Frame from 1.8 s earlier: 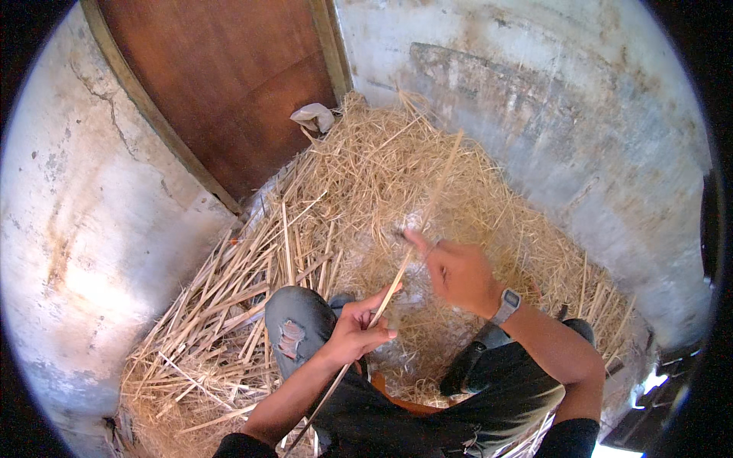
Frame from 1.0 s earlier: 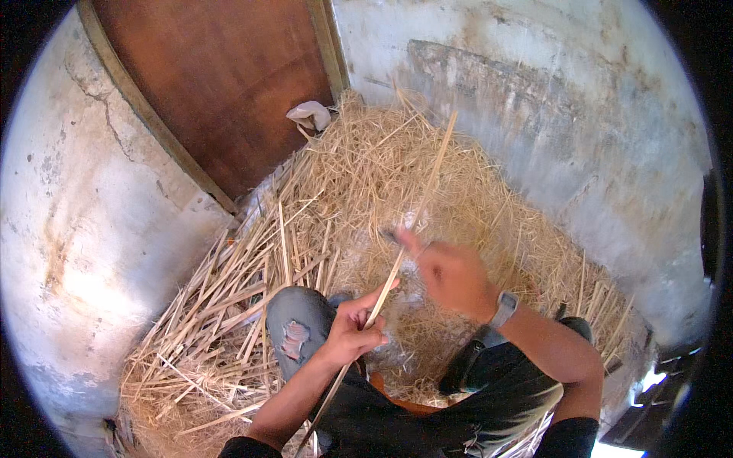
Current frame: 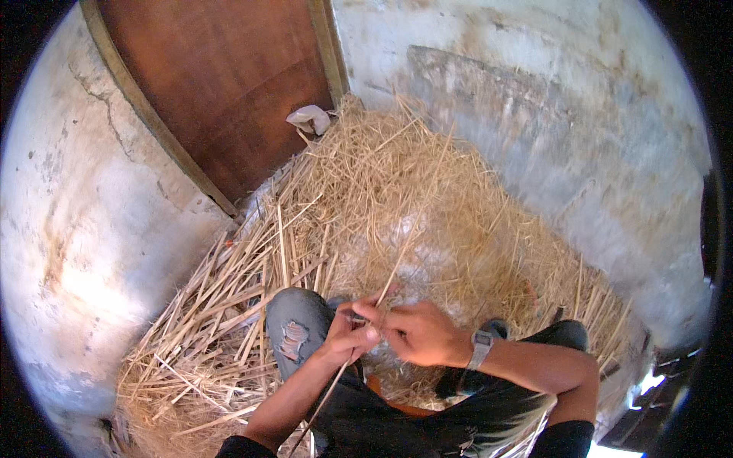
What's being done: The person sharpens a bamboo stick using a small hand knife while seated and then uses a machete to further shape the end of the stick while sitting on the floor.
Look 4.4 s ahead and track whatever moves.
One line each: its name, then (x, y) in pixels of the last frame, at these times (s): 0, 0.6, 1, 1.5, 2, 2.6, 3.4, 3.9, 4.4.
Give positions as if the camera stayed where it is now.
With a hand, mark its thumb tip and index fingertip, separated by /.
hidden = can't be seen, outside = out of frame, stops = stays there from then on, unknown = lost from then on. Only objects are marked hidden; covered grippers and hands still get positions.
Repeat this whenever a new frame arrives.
long flat bamboo strip: (389, 281) (392, 272) (390, 276) (428, 296) (398, 308) (385, 311) (388, 308) (386, 310) (382, 312)
small knife with pink handle: (373, 322) (398, 317) (418, 284) (483, 208) (433, 260) (414, 277) (462, 212) (461, 216) (428, 257)
left hand: (379, 330)/(391, 288) (356, 306)/(378, 284) (380, 310)/(396, 296) (407, 341)/(424, 325) (399, 325)/(414, 305) (392, 317)/(397, 285) (395, 322)/(394, 287) (394, 322)/(393, 286) (390, 319)/(389, 286)
right hand: (392, 324)/(367, 299) (379, 327)/(398, 324) (393, 300)/(405, 291) (463, 205)/(469, 220) (414, 265)/(426, 254) (412, 284)/(423, 275) (459, 216)/(453, 187) (458, 219)/(452, 193) (427, 263)/(414, 241)

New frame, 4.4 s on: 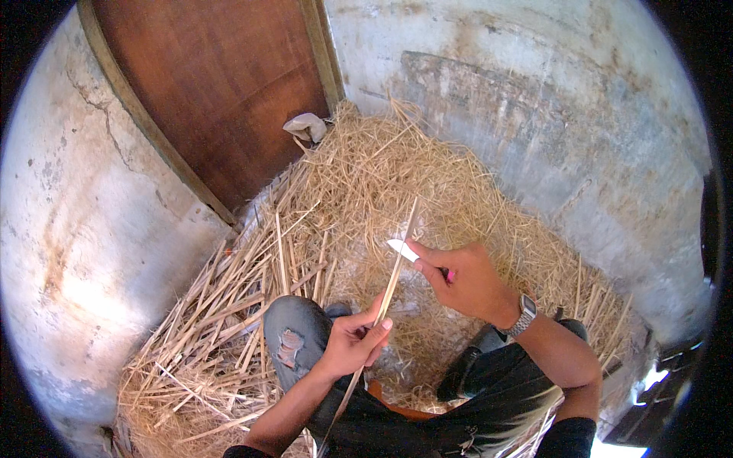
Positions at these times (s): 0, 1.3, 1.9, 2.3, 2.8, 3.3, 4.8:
long flat bamboo strip: (380, 317) (368, 323) (410, 284) (403, 273) (381, 267) (415, 285) (392, 273)
small knife with pink handle: (424, 262) (410, 296) (458, 221) (484, 220) (520, 218) (528, 183) (406, 262)
left hand: (388, 324)/(387, 292) (381, 334)/(390, 308) (397, 345)/(402, 324) (394, 326)/(400, 304) (386, 319)/(380, 289) (401, 345)/(403, 305) (383, 341)/(388, 296)
right hand: (424, 268)/(409, 246) (392, 306)/(393, 272) (440, 221)/(447, 225) (459, 218)/(469, 232) (504, 237)/(519, 237) (513, 185)/(525, 154) (422, 281)/(396, 255)

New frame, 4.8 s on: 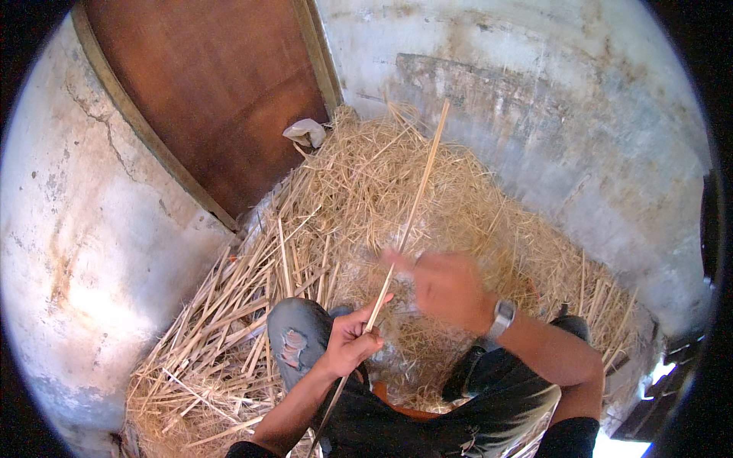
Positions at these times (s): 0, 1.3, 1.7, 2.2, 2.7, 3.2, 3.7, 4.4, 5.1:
long flat bamboo strip: (389, 275) (388, 276) (382, 283) (381, 278) (414, 272) (417, 275) (402, 272) (412, 265) (412, 269)
small knife with pink handle: (401, 263) (410, 231) (390, 255) (448, 238) (448, 229) (462, 196) (423, 246) (421, 245) (447, 239)
left hand: (382, 341)/(387, 297) (373, 342)/(389, 295) (370, 348)/(391, 293) (383, 328)/(390, 292) (400, 333)/(407, 308) (394, 338)/(404, 302) (378, 345)/(394, 309) (383, 344)/(400, 310) (383, 332)/(406, 323)
right hand: (418, 282)/(391, 256) (414, 254)/(397, 227) (397, 287)/(377, 263) (423, 243)/(433, 217) (425, 242)/(435, 232) (473, 214)/(462, 189) (450, 245)/(434, 210) (433, 271)/(411, 233) (421, 249)/(432, 231)

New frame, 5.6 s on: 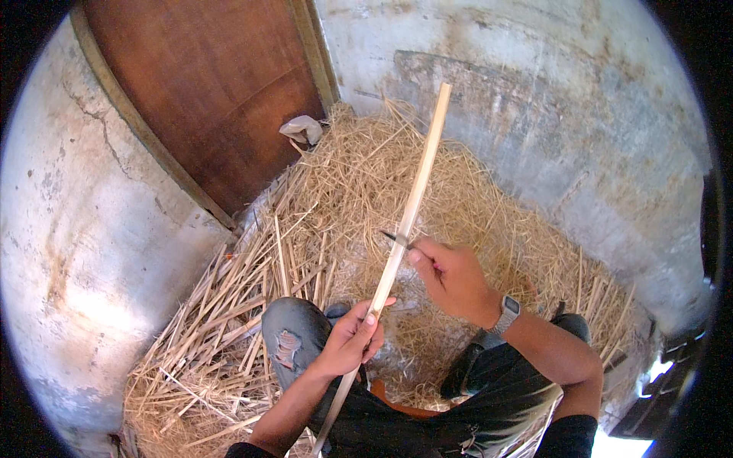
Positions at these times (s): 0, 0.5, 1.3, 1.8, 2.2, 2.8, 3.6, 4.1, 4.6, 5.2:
long flat bamboo strip: (392, 266) (384, 276) (419, 281) (395, 278) (403, 278) (368, 267) (387, 286) (407, 302) (387, 334) (434, 312)
small knife with pink handle: (415, 250) (413, 255) (496, 189) (411, 285) (479, 197) (545, 223) (539, 407) (554, 408) (576, 408) (419, 430)
machete with wooden handle: hidden hidden hidden hidden hidden hidden hidden hidden (625, 333) (331, 396)
left hand: (375, 317)/(390, 300) (369, 320)/(382, 298) (378, 333)/(399, 342) (368, 319)/(387, 340) (374, 313)/(404, 310) (352, 304)/(377, 297) (379, 293)/(394, 292) (415, 295)/(424, 289) (410, 303)/(406, 293) (443, 313)/(433, 292)
right hand: (413, 261)/(418, 261) (398, 272)/(421, 270) (482, 185)/(476, 201) (400, 289)/(415, 285) (476, 196)/(472, 190) (524, 228)/(530, 220) (536, 399)/(548, 401) (525, 383)/(529, 380) (601, 379)/(599, 369) (393, 444)/(398, 436)

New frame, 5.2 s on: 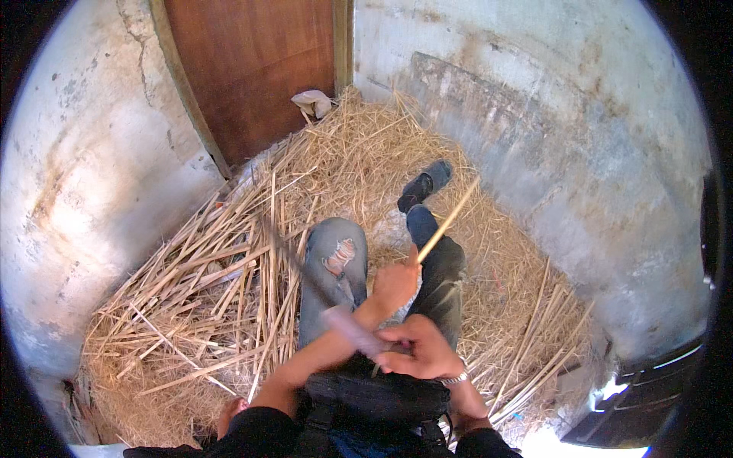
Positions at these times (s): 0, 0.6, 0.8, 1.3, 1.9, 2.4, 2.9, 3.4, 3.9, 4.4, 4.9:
long flat bamboo strip: (412, 266) (434, 290) (435, 294) (434, 290) (431, 291) (421, 289) (395, 273) (407, 264) (411, 266) stops
small knife with pink handle: (403, 347) (310, 330) (315, 331) (319, 345) (345, 349) (484, 298) (470, 282) (460, 234) (442, 243) (465, 213) (417, 266)
machete with wooden handle: (325, 305) (259, 383) (263, 383) (258, 386) (256, 367) hidden hidden hidden hidden hidden hidden
left hand: (421, 266)/(413, 248) (434, 296)/(430, 288) (435, 303)/(430, 293) (434, 298)/(430, 289) (438, 296)/(431, 289) (432, 288)/(426, 291) (396, 272)/(404, 270) (401, 274)/(409, 259) (408, 282)/(413, 260) stops
right hand: (379, 358)/(382, 354) (294, 347)/(299, 354) (298, 347)/(304, 357) (293, 358)/(301, 362) (297, 343)/(299, 352) (487, 271)/(468, 257) (468, 275)/(469, 269) (450, 236)/(454, 226) (449, 247)/(440, 231) (458, 230)/(455, 210) (431, 269)/(421, 247)

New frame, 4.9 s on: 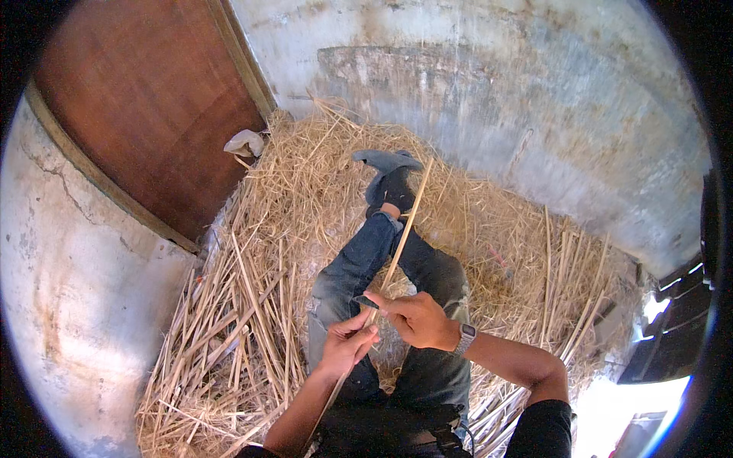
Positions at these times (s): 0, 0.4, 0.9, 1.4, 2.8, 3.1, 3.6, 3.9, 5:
long flat bamboo strip: (377, 303) (377, 309) (381, 307) (381, 303) (364, 303) (366, 318) (365, 335) (349, 337) (345, 336)
small knife with pink handle: (380, 308) (407, 250) (444, 238) (453, 222) (434, 266) (396, 291) (396, 297) (466, 236) (387, 259)
left hand: (375, 329)/(375, 304) (376, 330)/(378, 308) (373, 330)/(378, 307) (367, 327)/(383, 314) (368, 308)/(370, 290) (377, 311)/(380, 299) (371, 334)/(374, 328) (357, 343)/(357, 329) (349, 334)/(347, 322)
right hand: (398, 304)/(377, 287) (404, 274)/(391, 255) (429, 236)/(440, 216) (436, 209)/(436, 202) (433, 260)/(422, 266) (396, 292)/(414, 296) (400, 295)/(420, 297) (458, 243)/(463, 247) (385, 270)/(396, 261)

